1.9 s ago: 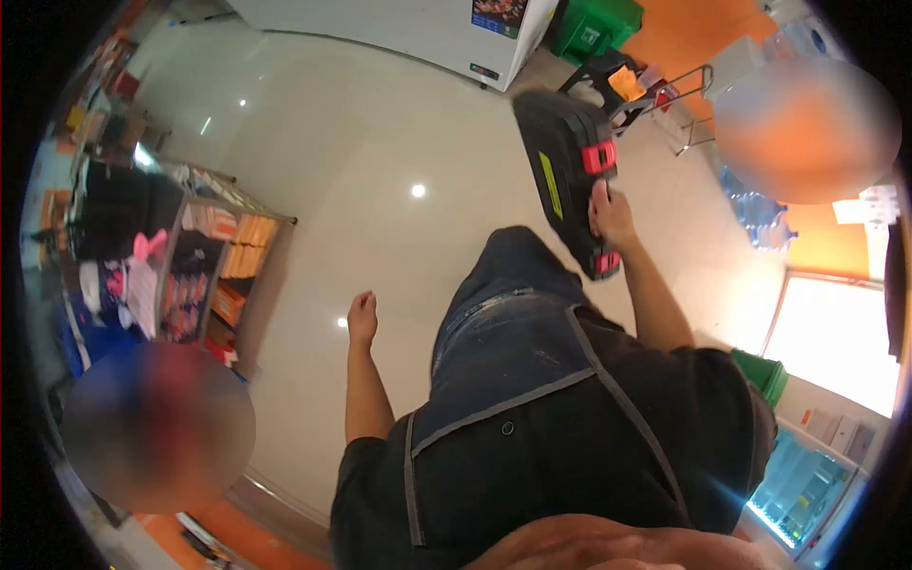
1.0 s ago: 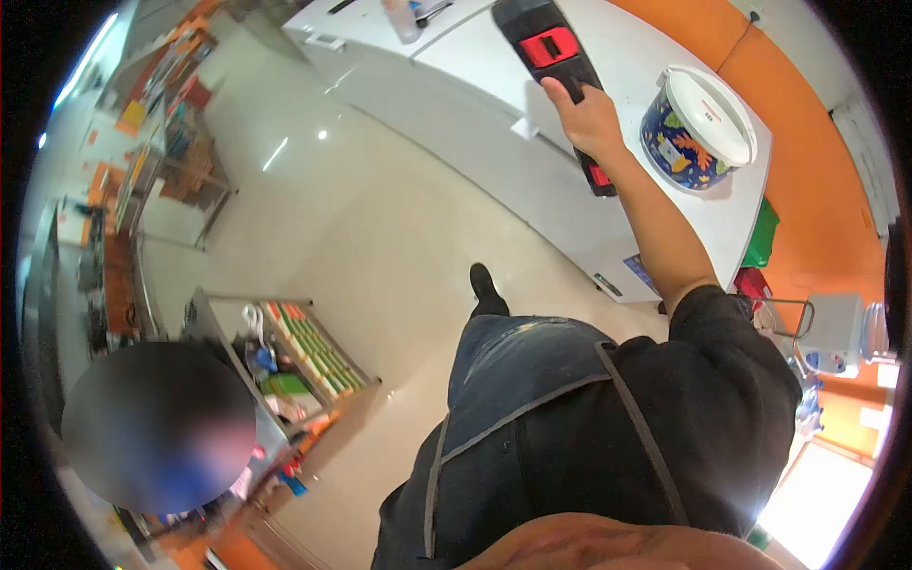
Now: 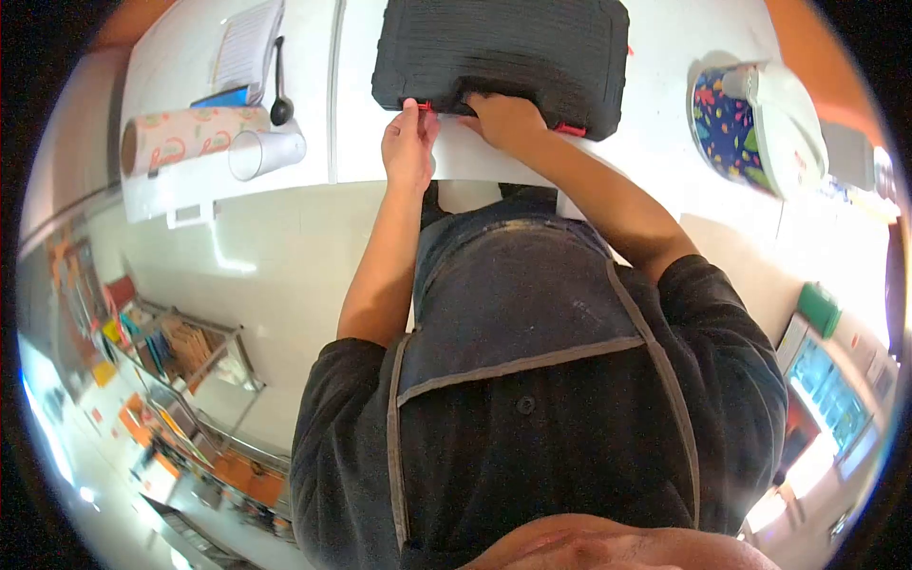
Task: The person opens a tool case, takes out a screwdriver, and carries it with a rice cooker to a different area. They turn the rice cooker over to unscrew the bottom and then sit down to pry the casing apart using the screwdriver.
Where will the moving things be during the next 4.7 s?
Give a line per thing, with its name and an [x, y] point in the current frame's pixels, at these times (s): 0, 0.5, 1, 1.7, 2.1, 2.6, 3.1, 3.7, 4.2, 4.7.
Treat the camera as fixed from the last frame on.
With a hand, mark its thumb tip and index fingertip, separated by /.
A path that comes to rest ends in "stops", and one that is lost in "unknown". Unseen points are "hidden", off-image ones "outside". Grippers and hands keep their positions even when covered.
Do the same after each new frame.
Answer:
black tool case with red latches: [502, 60] [483, 75] [486, 80] [493, 77] [501, 75] [507, 67] [514, 61] [516, 62] [495, 49] [499, 53]
left hand: [410, 103]/[419, 113] [421, 118]/[415, 117] [420, 117]/[417, 115] [412, 106]/[416, 117] [414, 110]/[419, 121] [425, 132]/[430, 133] [429, 127]/[440, 128] [400, 54]/[417, 56] outside outside
right hand: [460, 120]/[474, 105] [583, 141]/[567, 147] [570, 151]/[565, 144] [568, 141]/[570, 143] [580, 147]/[581, 149] [565, 142]/[572, 138] [557, 143]/[576, 147] [623, 82]/[654, 91] [580, 95]/[595, 77] [538, 107]/[549, 90]

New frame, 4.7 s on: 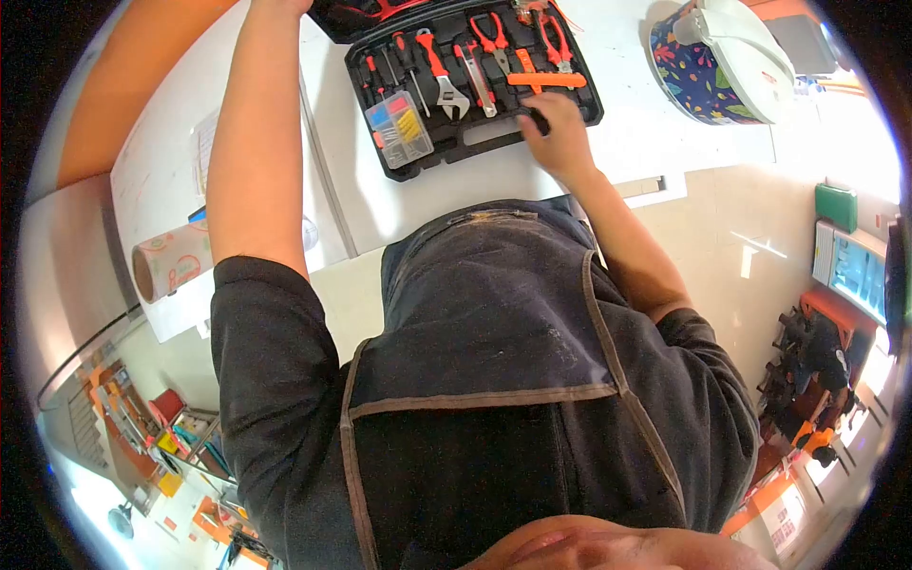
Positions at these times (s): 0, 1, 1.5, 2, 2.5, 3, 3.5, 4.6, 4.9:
black tool case with red latches: [467, 83] hidden hidden [457, 61] [450, 46] [465, 76] [475, 81] stops
black and red screwdriver: [410, 68] [410, 68] [416, 75] [422, 82] [523, 90] [631, 249] [699, 266] [752, 179] [754, 179]
blue leaf-patterned rice cooker: [720, 64] [720, 64] [720, 64] [720, 64] [720, 64] [720, 64] [720, 64] [678, 43] [675, 50]
small clear box of colorful parts: [399, 130] [448, 74] [475, 47] [475, 47] [475, 47] hidden hidden hidden hidden

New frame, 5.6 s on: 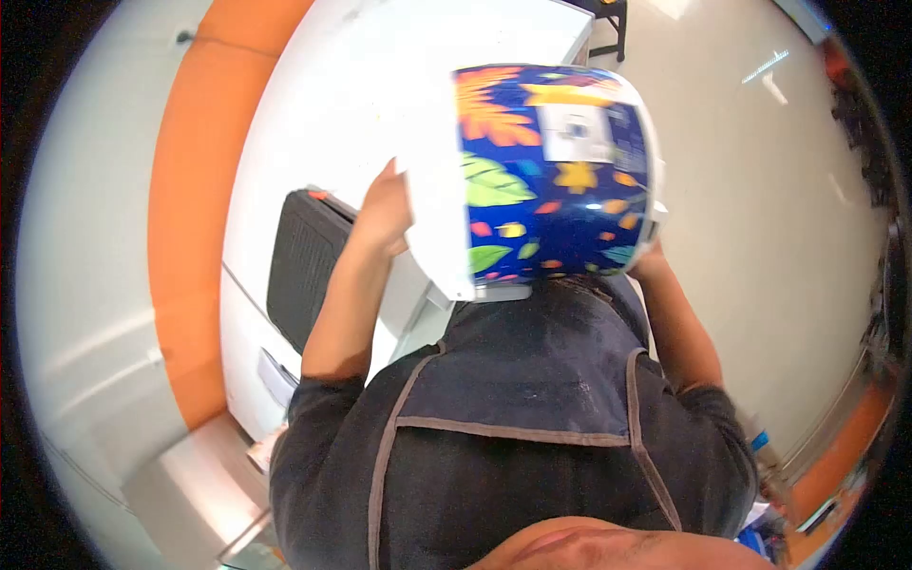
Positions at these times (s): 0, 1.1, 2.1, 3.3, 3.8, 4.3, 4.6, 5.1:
black and red screwdriver: hidden [522, 136] [600, 223] [542, 226] [534, 233] [528, 216] [552, 201] [570, 201]
blue leaf-patterned rice cooker: [530, 178] [411, 132] [498, 171] [491, 161] [490, 161] [486, 169] [466, 171] [473, 190]
left hand: [434, 160]/[443, 159] [333, 129]/[359, 129] [407, 73]/[405, 70] [405, 71]/[397, 68] [399, 74]/[395, 67] [389, 100]/[387, 85] [376, 109]/[374, 102] [448, 113]/[443, 72]
right hand: [608, 229]/[600, 203] [509, 144]/[503, 127] [597, 235]/[584, 227] [545, 240]/[541, 224] [541, 250]/[533, 232] [537, 232]/[528, 210] [551, 222]/[554, 198] [574, 222]/[583, 201]

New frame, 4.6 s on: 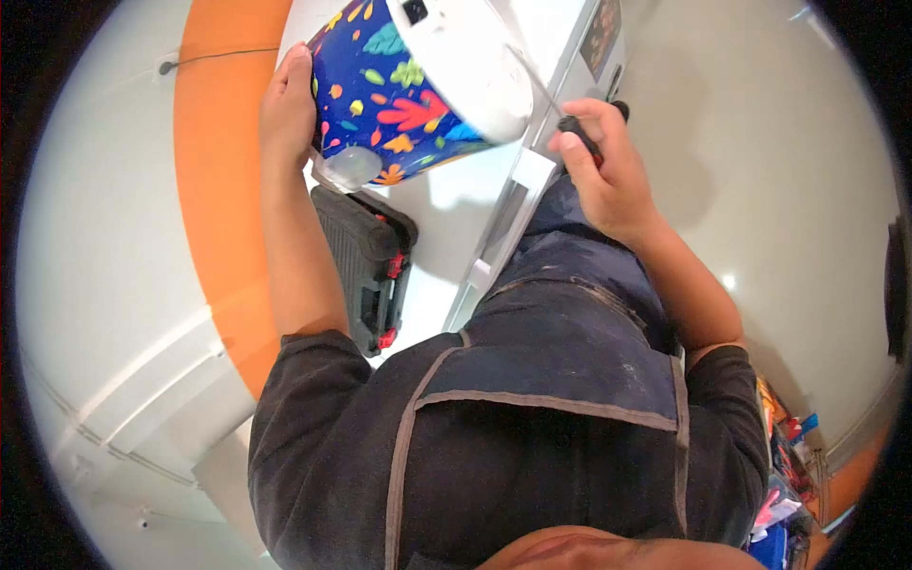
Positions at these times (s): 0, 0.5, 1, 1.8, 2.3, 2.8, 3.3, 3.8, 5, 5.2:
black and red screwdriver: [560, 114] [566, 94] [577, 123] [551, 113] [527, 72] [504, 86] [485, 54] [507, 66] [523, 48] [491, 40]
blue leaf-patterned rice cooker: [413, 88] [405, 93] [410, 94] [401, 99] [400, 99] [405, 96] [415, 98] [403, 115] [416, 107] [415, 107]
left hand: [299, 52]/[313, 48] [337, 17]/outside outside outside outside outside outside [452, 49]/[467, 40] [460, 46]/[467, 34] [461, 47]/[464, 35]
right hand: [561, 145]/[563, 109] [579, 126]/[589, 92] [584, 145]/[596, 118] [558, 140]/[571, 117] [537, 81]/[547, 75] [523, 96]/[516, 60] [544, 91]/[539, 63] [507, 56]/[518, 73] [552, 79]/[564, 57] [538, 71]/[538, 50]

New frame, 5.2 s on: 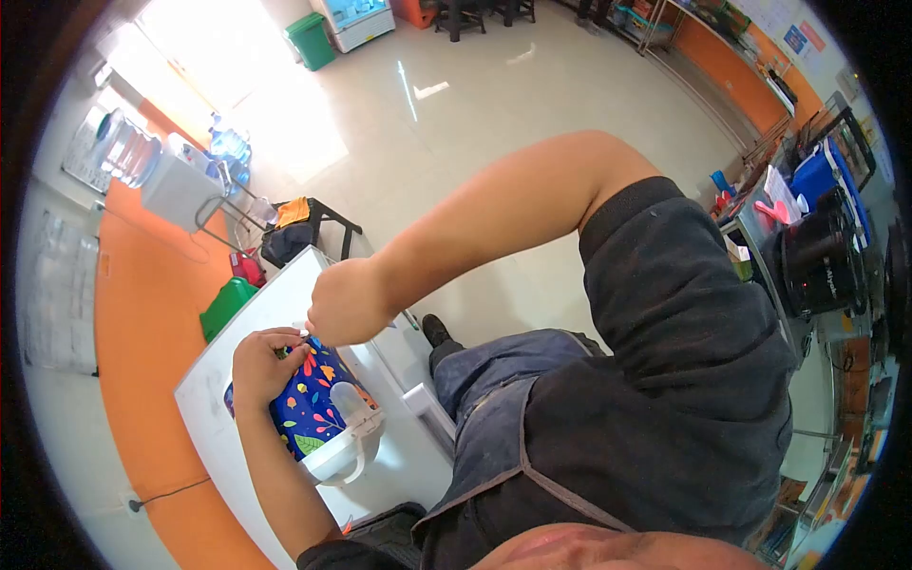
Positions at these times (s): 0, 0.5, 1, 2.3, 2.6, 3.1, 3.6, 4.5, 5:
black and red screwdriver: [309, 331] [315, 320] [321, 316] [313, 318] [337, 275] [306, 300] [302, 322] [314, 303] [303, 308]
blue leaf-patterned rice cooker: [314, 402] [314, 402] [317, 401] [317, 399] [309, 394] [299, 392] [301, 387] [306, 384] [306, 379]
left hand: [303, 351]/[298, 346] [301, 352]/[299, 346] [302, 351]/[297, 347] [299, 344]/[291, 343] [252, 321]/[244, 318] [246, 317]/[247, 320] [213, 332]/[213, 349] [220, 336]/[225, 353] [225, 356]/[232, 371]
right hand: [337, 323]/[328, 316] [332, 317]/[330, 307] [321, 317]/[311, 309] [335, 320]/[330, 302] [341, 295]/[338, 285] [305, 328]/[299, 315] [315, 330]/[295, 317] [316, 333]/[308, 318] [301, 325]/[304, 324]

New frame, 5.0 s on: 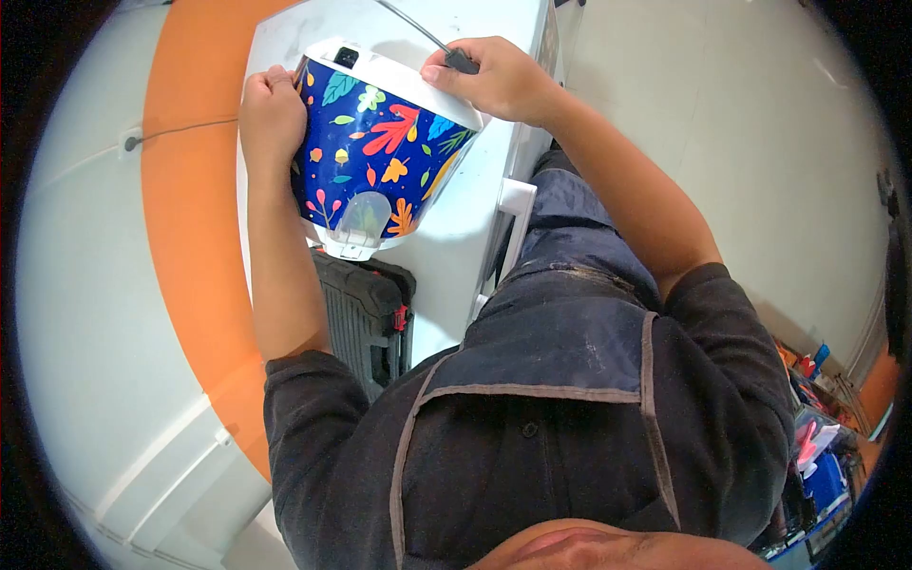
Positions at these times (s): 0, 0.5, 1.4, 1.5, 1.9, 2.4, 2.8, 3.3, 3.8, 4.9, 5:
black and red screwdriver: [446, 51] [402, 44] [382, 63] [383, 61] [369, 55] [374, 50] [430, 67] [459, 22] [469, 10] outside outside
blue leaf-patterned rice cooker: [382, 145] [383, 146] [360, 158] [350, 162] [345, 175] [351, 174] [381, 183] [367, 158] [362, 103] [379, 85] [380, 83]
left hand: [278, 63]/[283, 81] [302, 72]/[304, 82] [267, 92]/[282, 95] [243, 111]/[256, 114] [307, 193]/[308, 197] [325, 199]/[326, 200] [309, 215]/[315, 206] [268, 202]/[279, 185] [236, 99]/[251, 96] unknown
right hand: [424, 77]/[432, 70] [382, 67]/[407, 67] [378, 82]/[406, 76] [378, 80]/[408, 76] [347, 79]/[383, 70] [358, 78]/[393, 68] [414, 97]/[431, 91] [444, 42]/[450, 59] [455, 23]/[460, 30] unknown

